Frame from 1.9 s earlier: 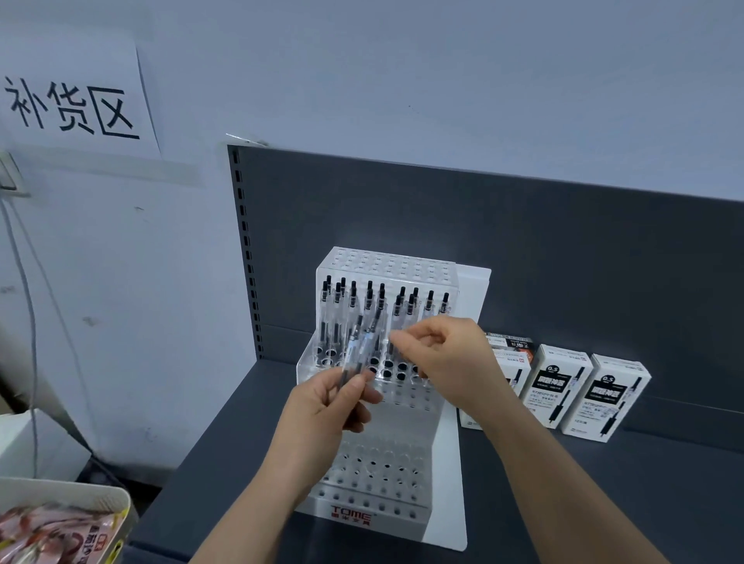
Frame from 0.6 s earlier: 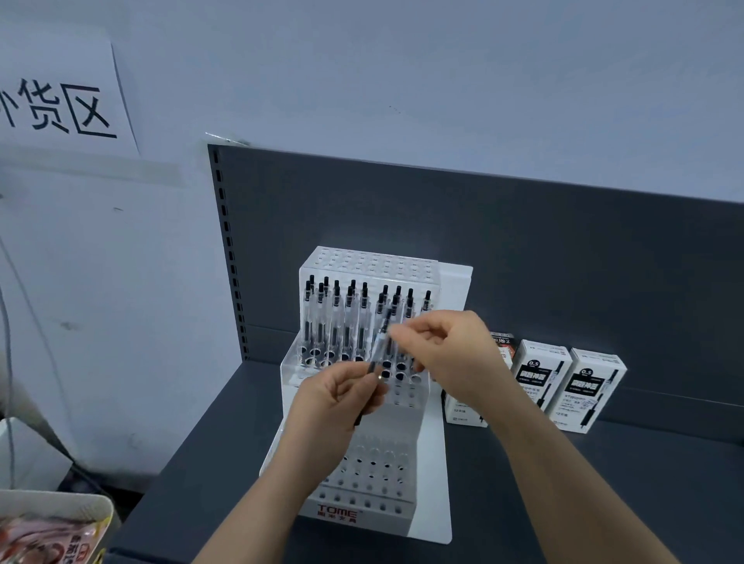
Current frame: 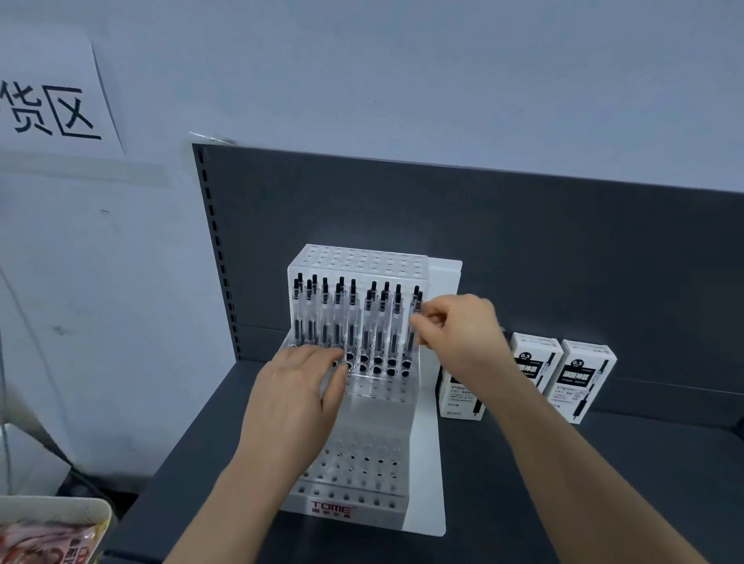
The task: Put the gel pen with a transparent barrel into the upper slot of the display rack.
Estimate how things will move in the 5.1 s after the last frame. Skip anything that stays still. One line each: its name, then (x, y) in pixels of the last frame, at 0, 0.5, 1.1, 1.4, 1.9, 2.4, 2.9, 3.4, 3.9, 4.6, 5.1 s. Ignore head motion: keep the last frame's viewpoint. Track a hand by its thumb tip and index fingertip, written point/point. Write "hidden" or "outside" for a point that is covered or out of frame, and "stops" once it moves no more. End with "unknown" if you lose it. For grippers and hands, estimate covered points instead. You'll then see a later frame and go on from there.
left hand: (341, 376)/(339, 361) (401, 384)/(395, 377) outside outside outside outside outside outside outside outside outside
right hand: (417, 311)/(422, 332) (461, 364)/(465, 355) outside outside outside outside outside outside outside outside outside

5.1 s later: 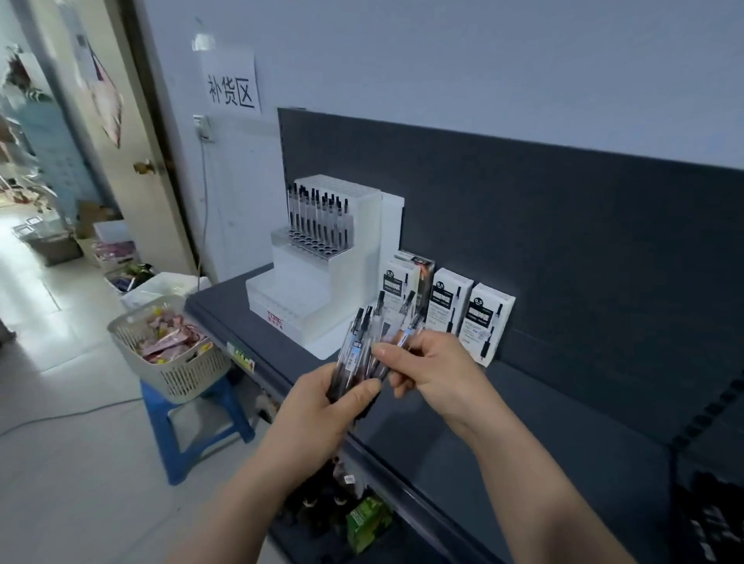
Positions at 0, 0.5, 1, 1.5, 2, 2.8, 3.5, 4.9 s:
bunch of transparent gel pens: (351, 358) (298, 263) (243, 217) (238, 214) (244, 218) (240, 222) (251, 221) (257, 226)
transparent gel pen: hidden (319, 252) (290, 191) (284, 212) (280, 208) (280, 208) hidden hidden
transparent gel pen: hidden hidden hidden hidden (266, 211) (286, 211) hidden hidden
left hand: (379, 377)/(356, 401) (308, 268)/(310, 283) (250, 225)/(249, 234) (243, 219)/(238, 232) (251, 225)/(249, 235) (246, 227)/(242, 232) (257, 233)/(252, 236) (259, 230)/(265, 241)
right hand: (372, 348)/(383, 361) (322, 247)/(320, 246) (294, 188)/(293, 186) (287, 206)/(288, 219) (270, 202)/(274, 206) (286, 206)/(288, 212) (268, 205)/(271, 207) (268, 216)/(270, 224)

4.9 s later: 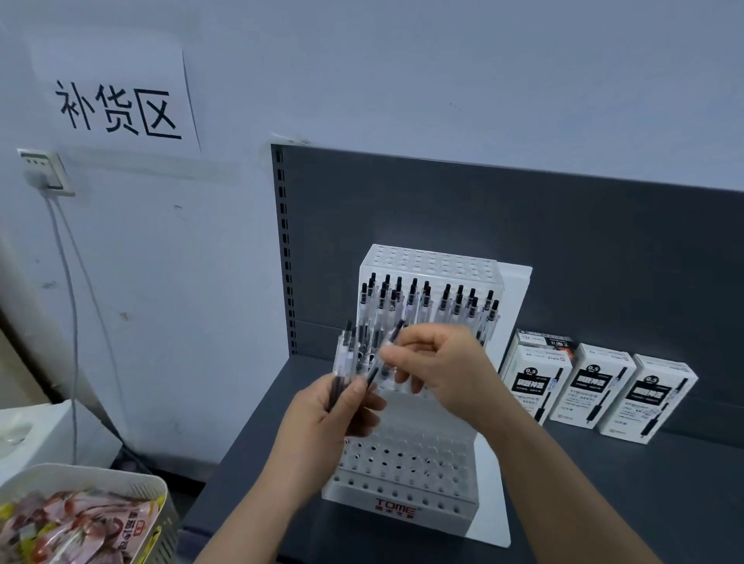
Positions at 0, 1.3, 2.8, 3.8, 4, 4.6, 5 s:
left hand: (362, 379)/(376, 395) (345, 381)/(363, 384) (396, 384)/(409, 382) (411, 391)/(405, 375) (497, 411)/(480, 397) outside outside
right hand: (386, 353)/(390, 365) (410, 317)/(411, 326) (409, 345)/(412, 353) (483, 361)/(481, 355) (573, 406)/(573, 384) outside outside

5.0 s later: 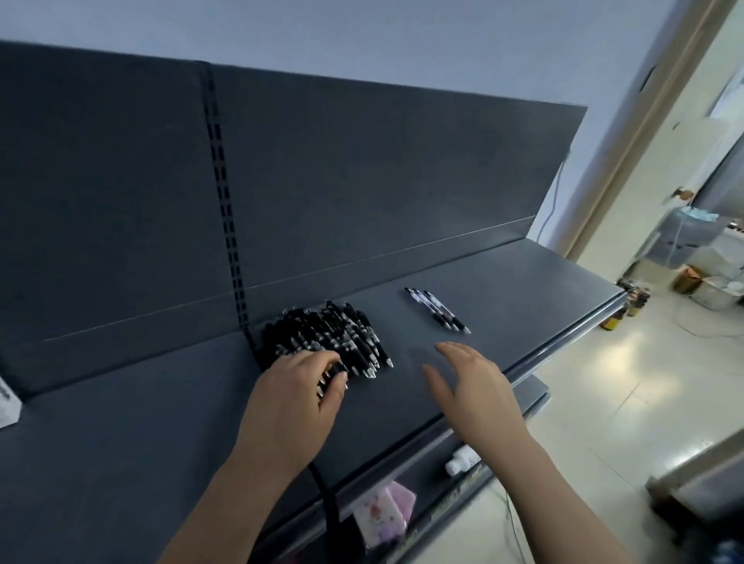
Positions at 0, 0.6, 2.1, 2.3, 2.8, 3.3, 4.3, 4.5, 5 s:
transparent gel pen: (445, 310) (450, 302) (416, 281) (370, 289) outside hidden hidden hidden hidden
transparent gel pen: (438, 310) (438, 310) (394, 296) (336, 320) outside hidden hidden hidden hidden
transparent gel pen: (432, 312) (432, 312) (385, 296) (324, 324) hidden hidden hidden hidden hidden
left hand: (343, 367)/(340, 348) (398, 306)/(390, 300) (391, 290)/(396, 305) (329, 319)/(345, 340) outside unknown
right hand: (425, 364)/(432, 344) (458, 308)/(472, 317) (420, 281)/(416, 277) (377, 296)/(375, 292) outside unknown

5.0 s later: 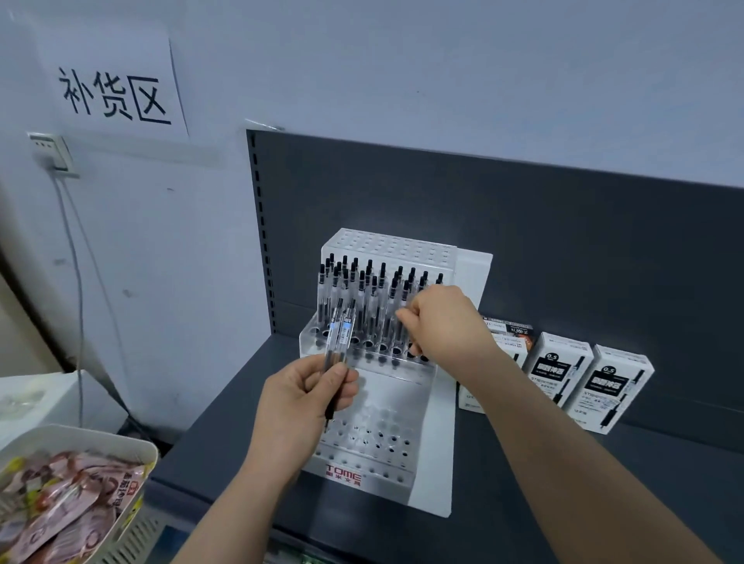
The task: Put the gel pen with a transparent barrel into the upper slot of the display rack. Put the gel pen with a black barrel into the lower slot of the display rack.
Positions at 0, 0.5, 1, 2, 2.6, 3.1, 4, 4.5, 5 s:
transparent gel pen: (341, 358) (384, 356) (428, 316) (418, 323) hidden hidden hidden hidden hidden
transparent gel pen: (330, 356) (368, 356) (333, 340) (456, 304) (431, 326) hidden hidden hidden hidden
left hand: (340, 367)/(350, 364) (373, 373)/(385, 370) (331, 357)/(353, 356) (364, 362)/(364, 349) (394, 377)/(391, 369) (635, 487)/(604, 466) outside outside outside
right hand: (404, 305)/(418, 332) (403, 331)/(400, 330) (443, 295)/(438, 303) (467, 291)/(460, 304) (463, 354)/(468, 338) (739, 508)/outside outside outside outside

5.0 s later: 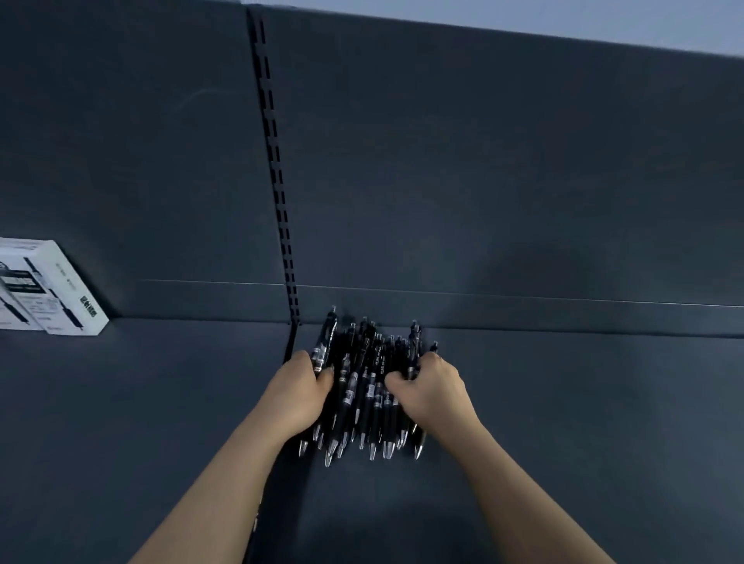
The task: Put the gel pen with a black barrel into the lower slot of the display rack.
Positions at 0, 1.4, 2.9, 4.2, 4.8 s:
bunch of black gel pens: (320, 372) (283, 349) outside outside outside
small bunch of black gel pens: (415, 384) (401, 327) outside hidden hidden
left hand: (332, 364)/(317, 376) (296, 346)/(305, 357) outside outside outside
right hand: (393, 371)/(415, 384) (393, 327)/(385, 338) outside outside outside

